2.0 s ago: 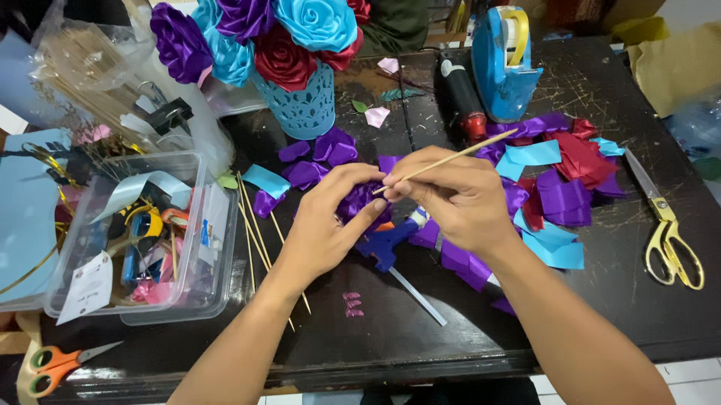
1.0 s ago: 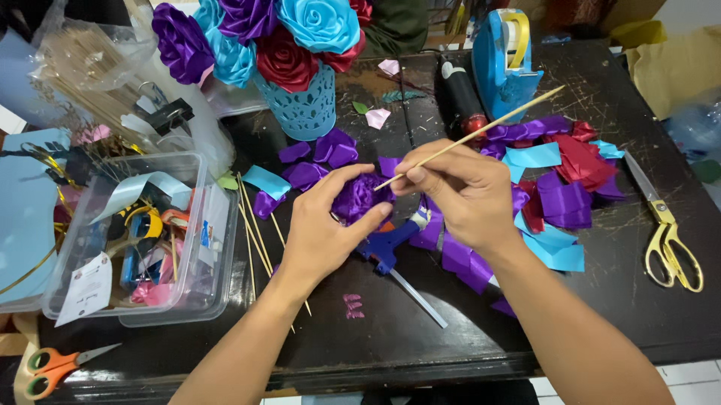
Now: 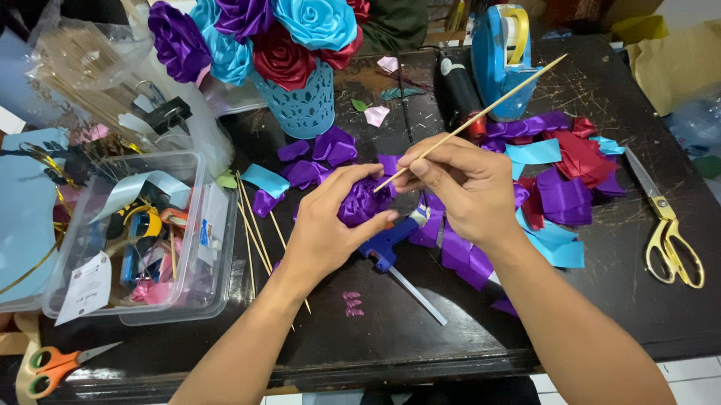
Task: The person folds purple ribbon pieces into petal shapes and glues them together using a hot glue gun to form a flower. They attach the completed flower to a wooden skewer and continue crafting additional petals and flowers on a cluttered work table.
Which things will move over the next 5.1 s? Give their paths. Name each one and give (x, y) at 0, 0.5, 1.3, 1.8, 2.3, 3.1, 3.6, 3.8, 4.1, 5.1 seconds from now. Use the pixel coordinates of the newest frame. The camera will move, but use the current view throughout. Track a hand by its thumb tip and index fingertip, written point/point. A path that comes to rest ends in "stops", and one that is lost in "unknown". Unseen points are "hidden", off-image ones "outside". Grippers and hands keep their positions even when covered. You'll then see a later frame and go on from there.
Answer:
purple ribbon rose: (364, 202) (313, 189) stops
wooden skewer: (471, 121) (365, 142) (213, 86) (256, 101) (239, 94) (240, 94) (247, 98) (250, 98) (252, 98) (246, 93)
blue hot glue gun: (390, 240) (390, 240) (420, 144) (392, 185) (392, 177) (397, 169) (397, 170) (400, 168) (402, 165) (408, 159)
left hand: (394, 215)/(383, 169) (367, 194)/(369, 184) (268, 137)/(261, 136) (306, 151)/(296, 152) (299, 145)/(293, 150) (301, 147)/(297, 149) (307, 154)/(304, 154) (309, 155)/(306, 154) (311, 157)/(308, 152) (307, 154)/(311, 148)
right hand: (413, 161)/(402, 165) (389, 186)/(378, 171) (415, 172)/(411, 178) (381, 201)/(400, 199) (384, 194)/(410, 198) (385, 185)/(411, 185) (382, 184)/(409, 184) (383, 183)/(410, 183) (388, 182)/(414, 182) (400, 179)/(422, 175)

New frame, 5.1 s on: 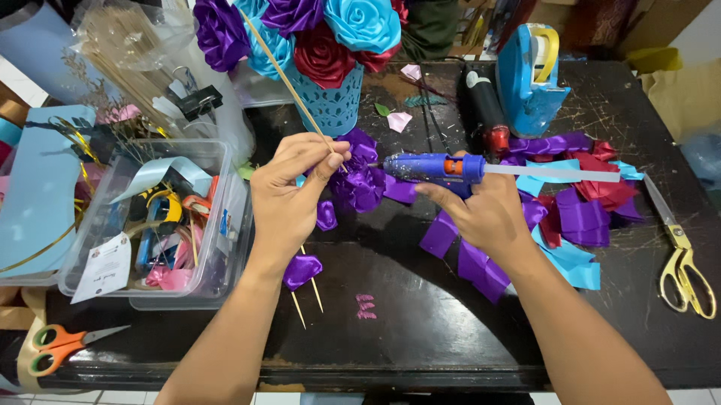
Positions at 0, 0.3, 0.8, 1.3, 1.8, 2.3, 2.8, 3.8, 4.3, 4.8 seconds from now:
purple ribbon rose: (358, 186) (358, 186) (358, 186) (358, 186) (358, 186) (358, 186) (358, 186) (358, 186) (396, 222) (396, 220)
wooden skewer: (291, 88) (281, 88) (262, 87) (264, 93) (263, 96) (267, 96) (277, 83) (478, 160) (505, 145) (490, 161)
blue hot glue gun: (435, 168) (437, 168) (442, 165) (434, 169) (430, 169) (436, 172) (450, 146) (458, 174) stops
left hand: (342, 154)/(347, 147) (343, 157)/(344, 150) (336, 147)/(336, 142) (336, 149)/(338, 145) (338, 153)/(342, 143) (338, 151)/(341, 148) (334, 150)/(335, 144) (412, 208)/(402, 159) (418, 264)/(418, 175) (422, 256)/(422, 194)
right hand: (425, 186)/(446, 185) (428, 185)/(449, 192) (430, 179)/(448, 191) (422, 187)/(438, 190) (419, 184)/(441, 191) (421, 190)/(446, 191) (462, 169)/(460, 145) (435, 181)/(424, 187) (467, 174)/(442, 189) (452, 185)/(433, 201)

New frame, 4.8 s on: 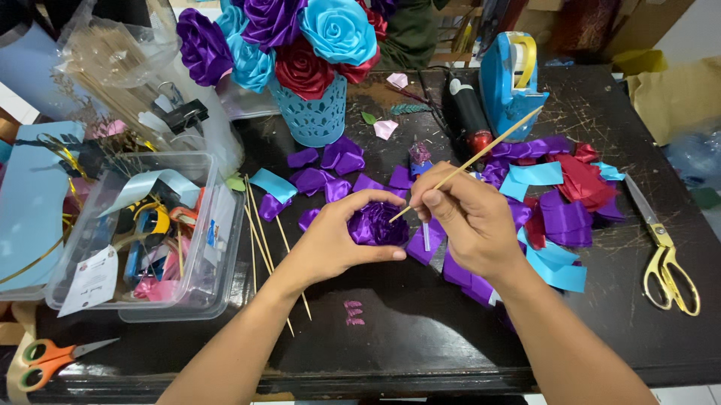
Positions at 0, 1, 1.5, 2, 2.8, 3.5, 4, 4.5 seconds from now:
purple ribbon rose: (376, 225) (388, 246) (387, 247) (389, 250) (389, 260) stops
wooden skewer: (466, 164) (381, 198) (380, 195) (401, 183) (421, 190) (422, 190) (412, 184) (416, 182)
left hand: (404, 260)/(404, 199) (370, 260)/(383, 206) (373, 263)/(375, 215) (374, 254)/(373, 241) (373, 268)/(380, 246) (376, 270)/(371, 228) (380, 270)/(374, 229) (382, 267)/(375, 227)
right hand: (427, 189)/(411, 205) (395, 229)/(377, 204) (414, 241)/(405, 222) (406, 243)/(396, 231) (399, 254)/(399, 252) (403, 255)/(408, 240) (404, 254)/(413, 246) (404, 267)/(415, 248)

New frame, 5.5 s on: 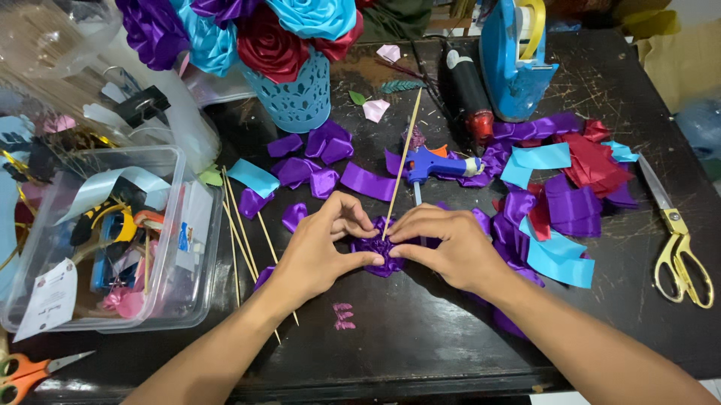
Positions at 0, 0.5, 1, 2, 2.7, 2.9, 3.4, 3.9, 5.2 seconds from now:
purple ribbon rose: (380, 249) (380, 249) (378, 251) (377, 250) (376, 256) (385, 255) (379, 222) (380, 209) (371, 203)
wooden skewer: (402, 164) (403, 165) (388, 164) (395, 166) (396, 172) (377, 181) (476, 247) (477, 261) (453, 284)
left hand: (379, 264)/(363, 221) (370, 251)/(378, 216) (367, 257)/(369, 192) (361, 247)/(368, 203) (371, 278)/(376, 208) (381, 278)/(382, 203) (355, 209)/(353, 193) (369, 218)/(357, 221) (362, 207)/(354, 208)
right hand: (391, 251)/(388, 247) (393, 250)/(389, 244) (390, 252)/(386, 246) (395, 249)/(407, 242) (393, 256)/(410, 248) (393, 258)/(409, 226) (410, 230)/(398, 234) (411, 222)/(396, 225) (399, 232)/(389, 232)

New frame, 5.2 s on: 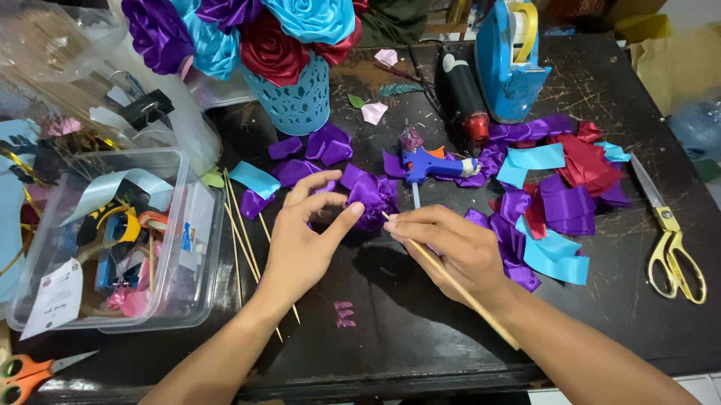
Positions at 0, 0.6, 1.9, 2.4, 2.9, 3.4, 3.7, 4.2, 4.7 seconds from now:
purple ribbon rose: (371, 202) (369, 204) (363, 196) (359, 198) (357, 191) (380, 224) (384, 225) (387, 235) (393, 214)
wooden skewer: (451, 280) (421, 301) (431, 309) (421, 309) (407, 298) (399, 319) (402, 320) (373, 329) (419, 324)
left hand: (361, 207)/(354, 208) (363, 209)/(361, 214) (351, 196)/(354, 204) (366, 212)/(359, 209) (357, 204)/(349, 211) (390, 240)/(383, 225) (394, 240)/(391, 227) (396, 251)/(393, 236) (387, 235)/(393, 216)
right hand: (398, 230)/(388, 231) (391, 246)/(377, 241) (402, 257)/(382, 251) (403, 267)/(377, 251) (402, 262)/(376, 250) (391, 242)/(389, 205) (398, 249)/(394, 202) (400, 248)/(394, 232) (412, 211)/(400, 214)

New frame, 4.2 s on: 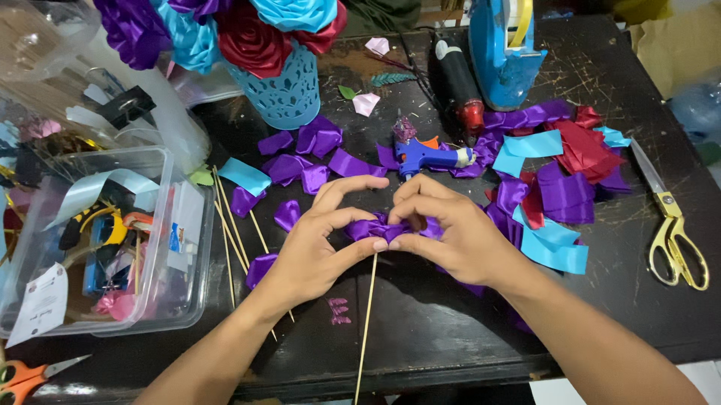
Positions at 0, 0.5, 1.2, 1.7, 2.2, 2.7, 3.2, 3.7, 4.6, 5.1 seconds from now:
purple ribbon rose: (379, 230) (384, 208) (371, 200) (356, 193) (373, 210) (370, 269) (384, 262) (407, 251) (399, 252) (448, 192)
wooden skewer: (366, 326) (413, 320) (461, 274) (480, 223) (424, 260) (399, 179) (402, 176) (408, 176) (403, 175) hidden
left hand: (388, 246)/(385, 231) (379, 230)/(385, 210) (387, 244)/(382, 194) (368, 210)/(356, 193) (380, 257)/(357, 163) (395, 284)/(390, 237) (397, 292)/(384, 217) (368, 279)/(360, 224) (402, 319)/(377, 202) (350, 223)/(336, 189)
right hand: (392, 243)/(387, 227) (403, 205)/(392, 208) (389, 220)/(381, 162) (423, 217)/(395, 203) (416, 214)/(409, 203) (396, 222)/(388, 226) (403, 218)/(397, 209) (408, 219)/(405, 207) (401, 215)/(395, 200) (444, 190)/(458, 176)

